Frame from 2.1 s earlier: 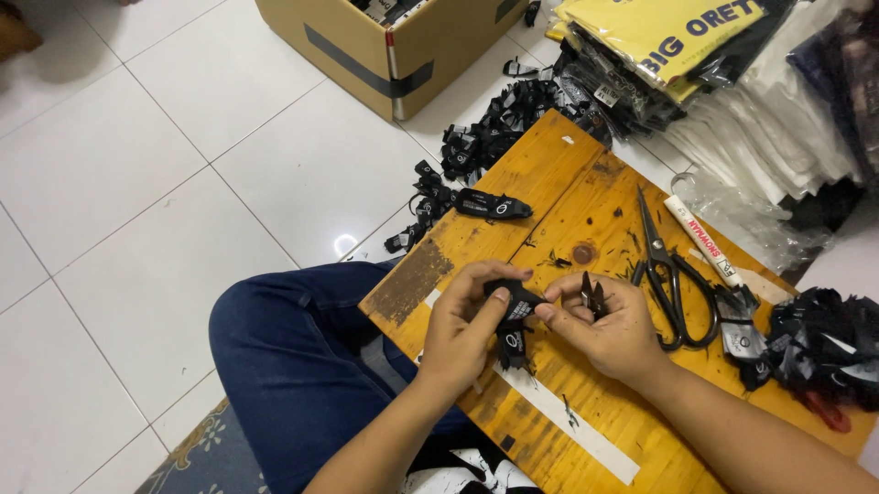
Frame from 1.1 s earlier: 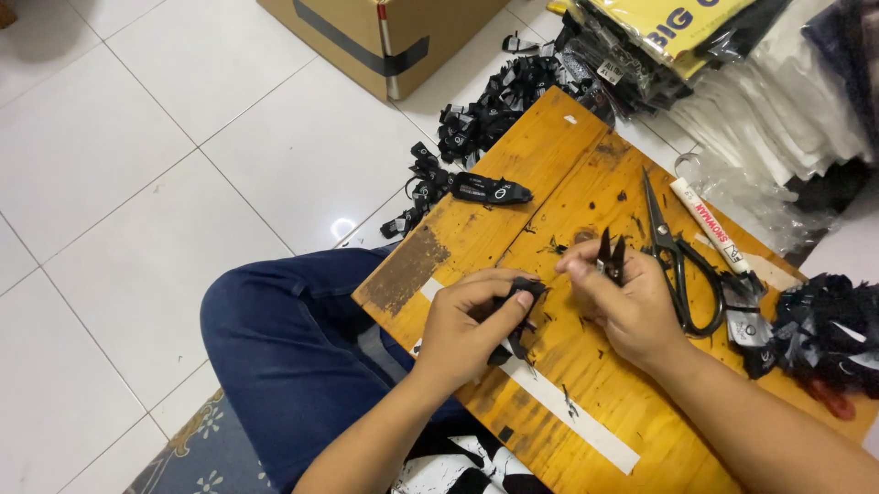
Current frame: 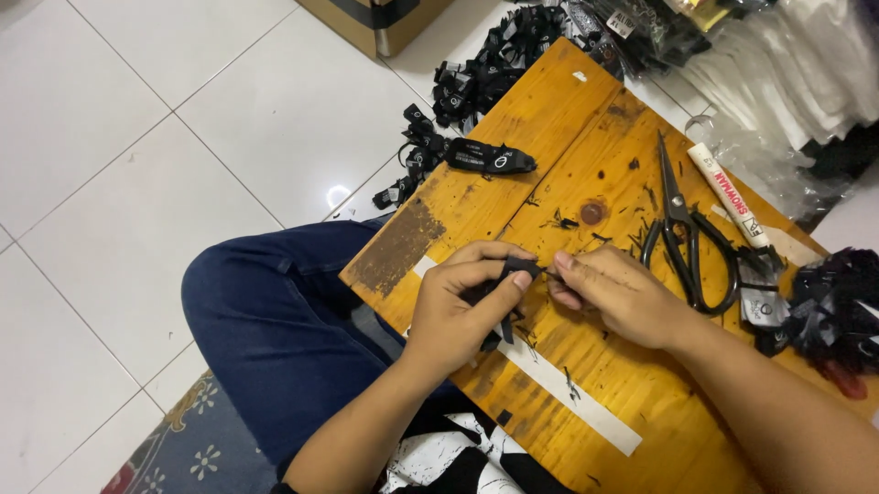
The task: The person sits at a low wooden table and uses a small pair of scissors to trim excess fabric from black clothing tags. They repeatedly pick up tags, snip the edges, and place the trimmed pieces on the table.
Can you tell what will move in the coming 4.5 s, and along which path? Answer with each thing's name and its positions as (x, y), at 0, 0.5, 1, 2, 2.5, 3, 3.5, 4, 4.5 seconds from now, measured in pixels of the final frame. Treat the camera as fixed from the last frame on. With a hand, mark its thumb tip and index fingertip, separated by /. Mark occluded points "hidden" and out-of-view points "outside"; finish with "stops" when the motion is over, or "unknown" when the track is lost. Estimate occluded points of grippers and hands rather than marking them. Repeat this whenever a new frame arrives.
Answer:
left hand: (528, 278)/(533, 285) (533, 282)/(538, 279) (532, 282)/(539, 276) (531, 275)/(542, 275) (539, 278)/(546, 273) (538, 279)/(547, 268) (540, 282)/(549, 271) (544, 285)/(552, 270) (546, 286)/(554, 271)
right hand: (556, 247)/(573, 321) (556, 249)/(583, 321) (556, 248)/(587, 316) (559, 248)/(587, 311) (556, 254)/(586, 321) (554, 247)/(585, 313) stops

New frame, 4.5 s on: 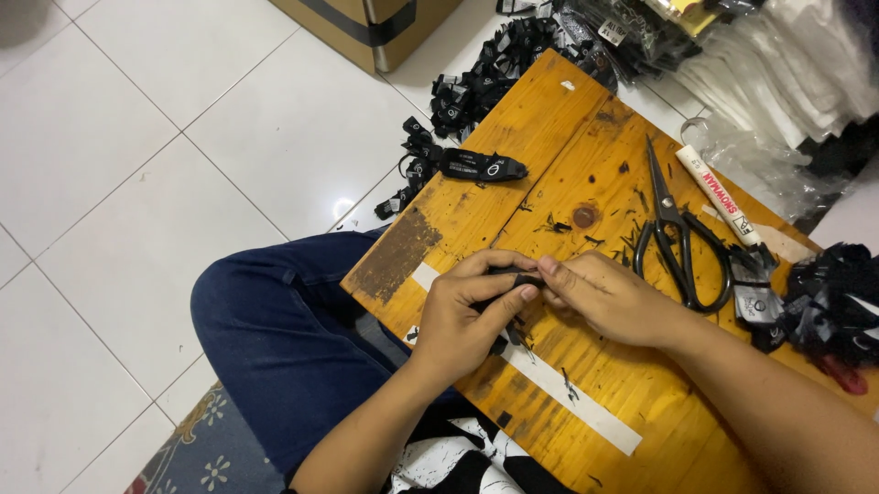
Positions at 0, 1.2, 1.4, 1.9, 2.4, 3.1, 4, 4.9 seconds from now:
bundle of black clothing tags: (501, 305) (507, 309) (507, 310) (505, 311) (505, 311) (505, 307) (519, 297) (528, 310)
small black thread snips: (549, 287) hidden hidden hidden hidden (587, 253) (599, 274) (598, 270)
left hand: (535, 287)/(543, 272) (542, 292)/(548, 274) (542, 291)/(548, 273) (543, 292)/(550, 274) (542, 292)/(550, 275) (538, 301)/(536, 264) (516, 296)/(496, 218) (532, 299)/(519, 281)
right hand: (543, 251)/(579, 312) (540, 259)/(577, 320) (540, 260)/(579, 322) (542, 258)/(585, 316) (536, 257)/(582, 316) (559, 257)/(547, 273) (538, 297)/(548, 284) (536, 283)/(541, 276)

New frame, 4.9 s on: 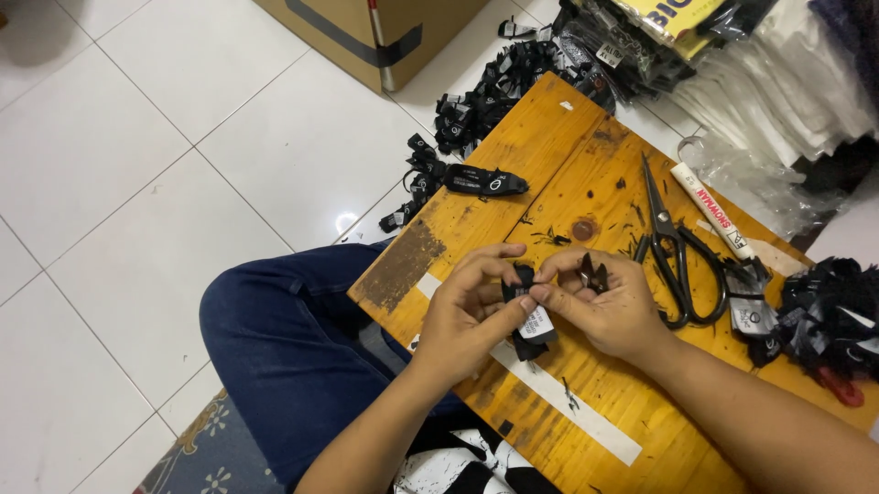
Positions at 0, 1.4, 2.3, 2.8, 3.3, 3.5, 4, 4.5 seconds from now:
bundle of black clothing tags: (527, 313) (500, 302) (498, 306) stops
small black thread snips: (593, 274) (543, 285) stops
left hand: (531, 302)/(518, 285) (520, 287)/(526, 287) (522, 288)/(525, 290) (521, 289)/(528, 290) (523, 291)/(528, 291) stops
right hand: (534, 287)/(539, 281) (549, 261)/(556, 320) (540, 267)/(558, 322) (539, 266)/(561, 319) (540, 266)/(559, 321) (540, 267)/(565, 318) stops

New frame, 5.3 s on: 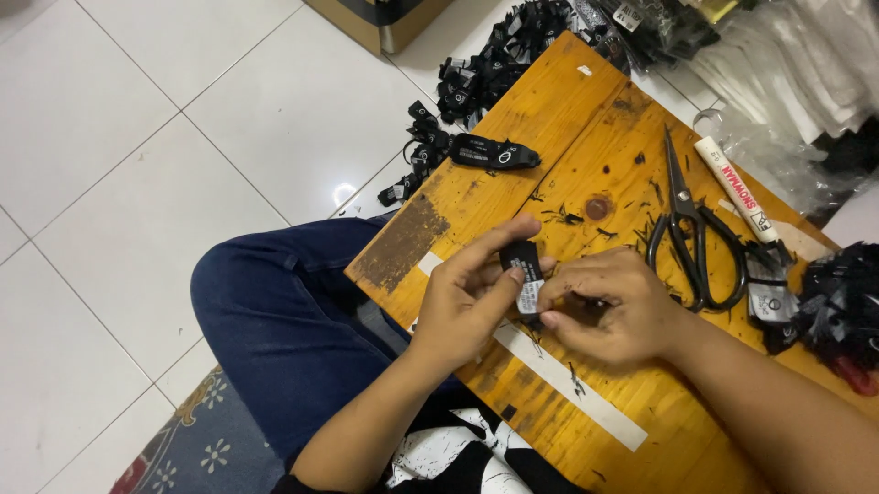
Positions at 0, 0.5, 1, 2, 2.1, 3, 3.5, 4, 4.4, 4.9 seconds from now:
bundle of black clothing tags: (526, 283) (536, 287) (534, 283) (520, 293) (521, 291) (501, 280) stops
small black thread snips: (588, 301) (603, 255) (611, 263) (600, 272) (601, 267) (553, 276) stops
left hand: (521, 272)/(530, 218) (531, 282)/(514, 215) (510, 263)/(516, 226) (540, 286)/(543, 278) (539, 289)/(541, 277) (530, 271)/(530, 273) (534, 273)/(532, 269) (535, 275)/(534, 268) stops
right hand: (539, 315)/(535, 313) (538, 268)/(548, 259) (542, 260)/(546, 258) (534, 280)/(535, 275) (534, 274)/(535, 269) (565, 249)/(554, 314) (559, 244)/(567, 314) (557, 248)/(571, 317) (559, 247)/(570, 314) (557, 248)/(577, 317)

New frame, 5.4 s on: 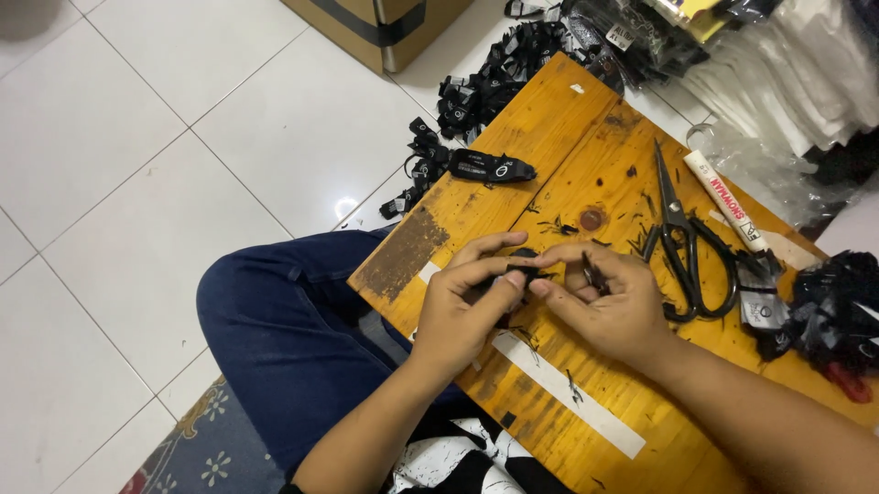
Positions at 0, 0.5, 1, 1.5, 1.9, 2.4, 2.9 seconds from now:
bundle of black clothing tags: (510, 283) (517, 279) (523, 285) (525, 285) (526, 286) (528, 290) (531, 301)
small black thread snips: (593, 274) (580, 304) (598, 267) (597, 264) (598, 274) (594, 279) (595, 271)
left hand: (523, 277)/(535, 263) (524, 281)/(514, 223) (531, 292)/(514, 244) (526, 286)/(505, 279) (530, 289)/(512, 270) (535, 291)/(516, 271) (531, 287)/(527, 268)
right hand: (534, 288)/(536, 265) (522, 325)/(529, 314) (533, 272)/(544, 266) (536, 272)/(542, 261) (535, 270)/(539, 267) stops

